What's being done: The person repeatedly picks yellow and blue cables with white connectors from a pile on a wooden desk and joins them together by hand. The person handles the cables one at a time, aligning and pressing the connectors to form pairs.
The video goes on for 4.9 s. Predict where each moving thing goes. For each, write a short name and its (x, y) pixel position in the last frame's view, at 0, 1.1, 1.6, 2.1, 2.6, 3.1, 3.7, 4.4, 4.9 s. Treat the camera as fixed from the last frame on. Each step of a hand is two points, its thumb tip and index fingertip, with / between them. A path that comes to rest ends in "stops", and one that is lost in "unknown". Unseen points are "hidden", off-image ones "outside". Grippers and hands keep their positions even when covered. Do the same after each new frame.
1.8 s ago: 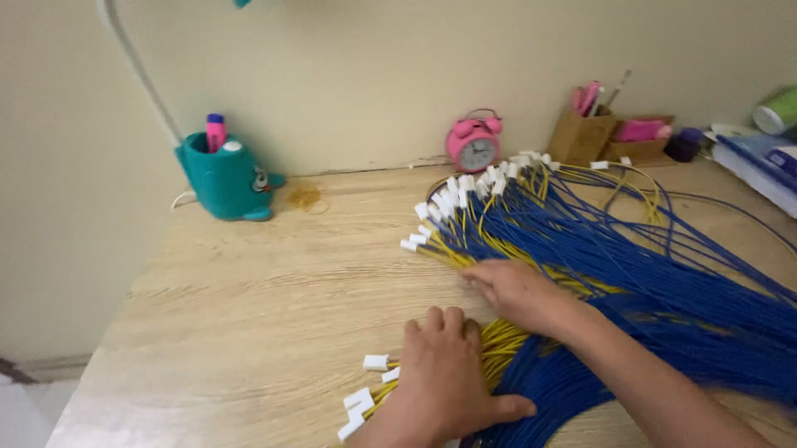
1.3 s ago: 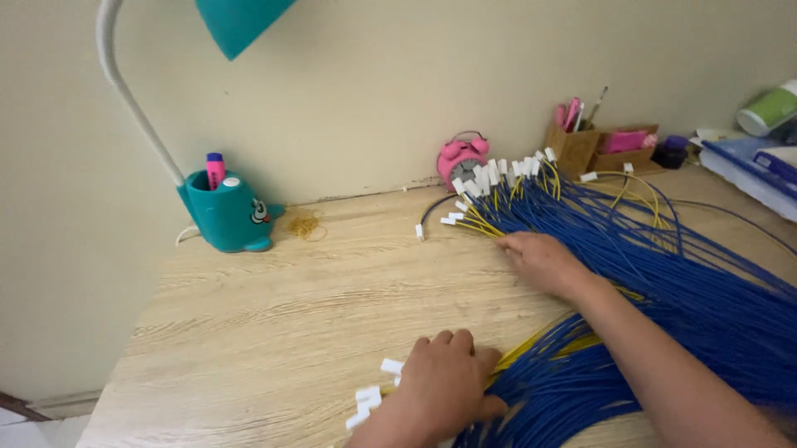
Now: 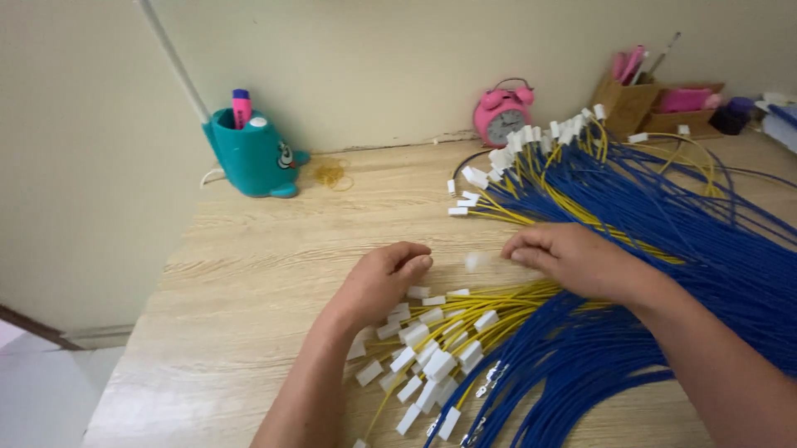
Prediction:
bundle of yellow cables with white connectors: (492, 314) (492, 314) (492, 314) (492, 314) (492, 314) (492, 314) (497, 320) (501, 327) (501, 327)
left hand: (426, 257)/(430, 250) (504, 339)/(502, 369) (494, 364)/(494, 369) (500, 366)/(501, 355) (482, 361)/(484, 357) (471, 362)/(475, 368) (429, 323)/(425, 313) (446, 363)/(448, 339) (476, 363)/(423, 352)
right hand: (511, 255)/(507, 261) (549, 230)/(543, 239) (496, 290)/(490, 283) (498, 283)/(493, 266) (513, 244)/(527, 261) (505, 293)/(504, 296) (505, 305)/(493, 293) (510, 267)/(516, 274) (496, 301)/(492, 297)

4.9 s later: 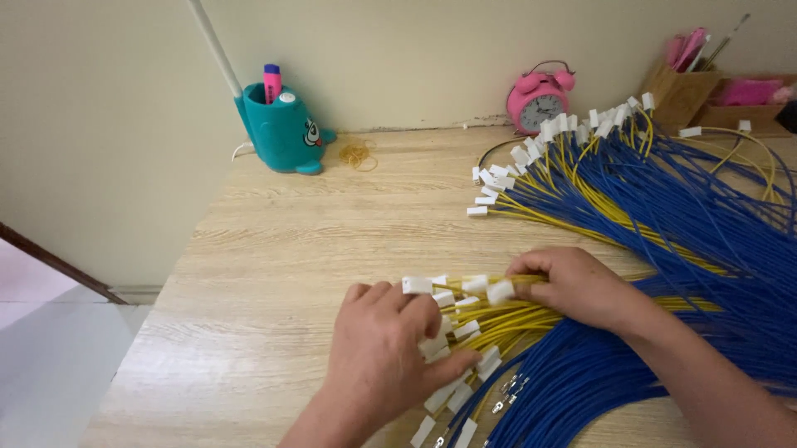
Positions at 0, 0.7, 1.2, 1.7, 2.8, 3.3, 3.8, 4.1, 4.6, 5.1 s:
bundle of yellow cables with white connectors: (511, 320) (511, 320) (507, 323) (506, 327) (497, 294) (497, 283) (501, 294) (512, 298) stops
yellow cable with white connector: hidden hidden hidden hidden hidden hidden hidden (564, 246) (573, 244) (538, 264)
yellow cable with white connector: hidden hidden hidden hidden hidden hidden hidden (493, 234) (514, 271) (502, 269)
left hand: (478, 352)/(424, 335) (389, 342)/(385, 345) (453, 421)/(428, 335) (403, 415)/(433, 325) (434, 432)/(463, 390) outside/(471, 380) (459, 339)/(461, 312) (475, 355)/(463, 324) (443, 203)/(453, 175) (468, 245)/(474, 232)
right hand: (510, 294)/(505, 290) (527, 244)/(539, 261) (527, 337)/(517, 307) (525, 352)/(514, 322) (525, 320)/(506, 290) (522, 301)/(500, 275) (527, 281)/(497, 272) (517, 242)/(508, 250) (529, 239)/(521, 233) (519, 262)/(512, 258)

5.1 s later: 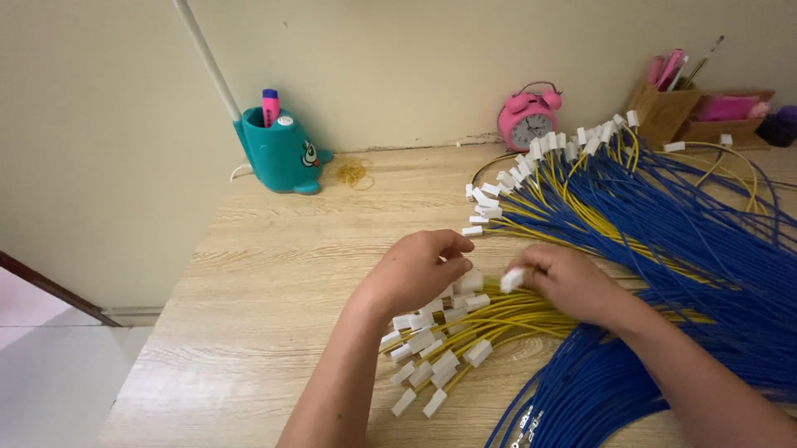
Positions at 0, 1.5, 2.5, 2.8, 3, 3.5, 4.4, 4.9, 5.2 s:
yellow cable with white connector: (533, 279) (522, 259) (522, 256) (524, 254) (525, 253) (526, 236) (524, 252) (535, 265) (532, 263)
yellow cable with white connector: (498, 285) (517, 271) (518, 268) (518, 266) (519, 267) hidden hidden (524, 272) (519, 270)
blue cable with metal terminal: hidden hidden hidden hidden hidden hidden (510, 384) (571, 253) (572, 262)
left hand: (464, 264)/(469, 250) (502, 245)/(502, 232) (491, 237)/(494, 236) (489, 237)/(493, 230) (489, 239)/(493, 223) (486, 232)/(489, 251) (493, 236)/(479, 261) (487, 238)/(490, 234) (485, 236)/(488, 233)
right hand: (515, 278)/(507, 273) (525, 260)/(521, 272) (529, 260)/(526, 271) (533, 257)/(532, 264) (533, 259)/(529, 270) (568, 251)/(555, 231) (487, 413)/(482, 399) (548, 248)/(546, 253) (550, 255)/(554, 270)

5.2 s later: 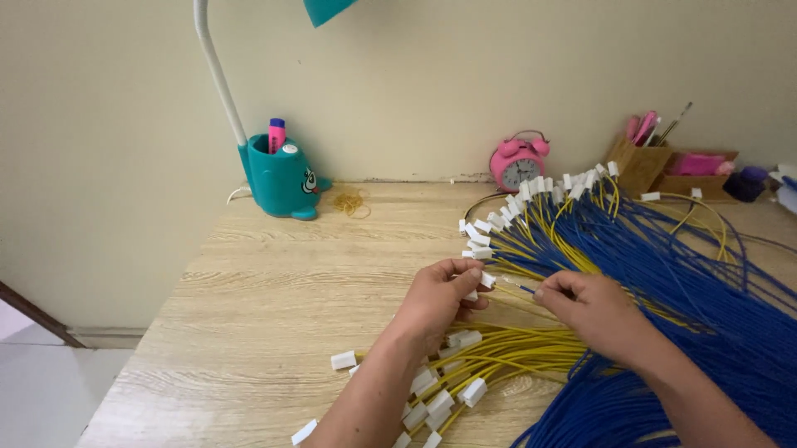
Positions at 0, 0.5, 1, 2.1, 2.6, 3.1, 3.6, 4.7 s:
blue cable with metal terminal: (560, 301) (555, 298) (552, 301) (545, 297) (546, 301) (550, 301) (546, 302) (529, 301)
left hand: (478, 272)/(481, 269) (478, 274)/(479, 269) (477, 274)/(480, 269) (474, 274)/(475, 272) (472, 278)/(474, 273) (471, 278)/(475, 273) (470, 280)/(475, 273) (482, 289)/(479, 280)
right hand: (539, 294)/(543, 308) (534, 294)/(531, 293) (537, 291)/(528, 301) (531, 289)/(532, 299) (530, 285)/(532, 302) (539, 290)/(539, 308) (534, 287)/(534, 308) (509, 289)/(507, 296)

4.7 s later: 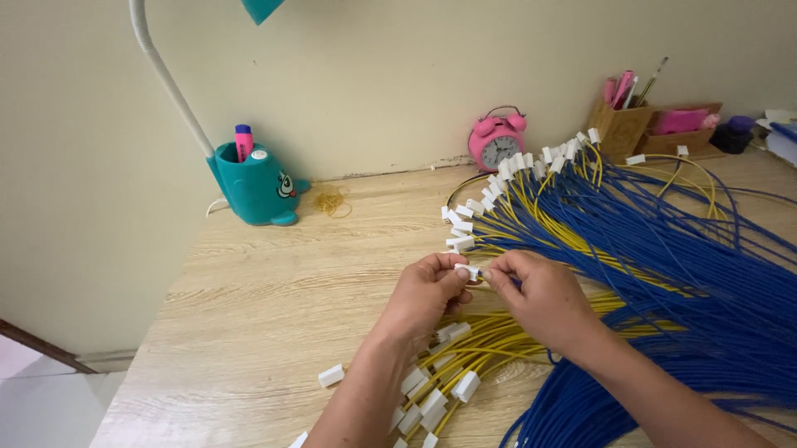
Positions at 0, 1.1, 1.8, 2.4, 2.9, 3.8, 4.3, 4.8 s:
yellow cable with white connector: (501, 284) (499, 263) (491, 265) (492, 262) stops
yellow cable with white connector: (483, 290) (501, 277) stops
blue cable with metal terminal: hidden outside outside outside outside (536, 276) (528, 279) (534, 261)
left hand: (468, 274)/(465, 265) (471, 262)/(469, 246) (467, 265)/(464, 249) (468, 264)/(465, 252) (465, 265)/(466, 254) (454, 265)/(455, 253) stops
right hand: (492, 272)/(491, 279) (506, 325)/(508, 326) (511, 431)/(509, 428) (525, 446)/(524, 441) outside (525, 274)/(529, 287) (518, 276)/(522, 288) (526, 261)/(529, 274)

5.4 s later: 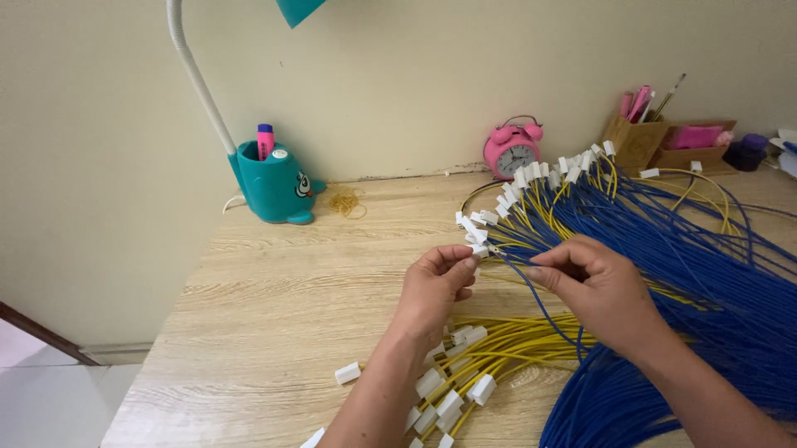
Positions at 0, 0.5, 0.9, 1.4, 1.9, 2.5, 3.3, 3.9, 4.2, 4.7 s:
yellow cable with white connector: (511, 274) (512, 278) (515, 279) (517, 279) (514, 282) (523, 288) (503, 255) hidden hidden hidden
blue cable with metal terminal: (529, 284) (537, 280) (546, 286) (546, 286) (536, 269) (533, 263) hidden hidden hidden hidden
blue cable with metal terminal: (543, 268) (547, 278) (549, 278) (547, 270) (535, 282) (533, 283) (518, 258) hidden hidden hidden
yellow cable with white connector: hidden hidden hidden hidden hidden hidden hidden (506, 319) (507, 288) (516, 279)
left hand: (474, 262)/(472, 256) (469, 266)/(462, 248) (473, 269)/(469, 250) (473, 268)/(468, 250) (477, 268)/(470, 248) (490, 270)/(487, 250) (461, 267)/(448, 241) (445, 274)/(460, 260) (432, 246)/(434, 237) (457, 254)/(461, 240)
right hand: (530, 273)/(533, 271) (539, 278)/(537, 283) (544, 278)/(549, 289) (544, 271)/(546, 280) (530, 281)/(539, 292) (524, 273)/(517, 281) (516, 289)/(516, 286) (497, 314)/(497, 313) (506, 283)/(507, 290) (530, 290)/(531, 297)

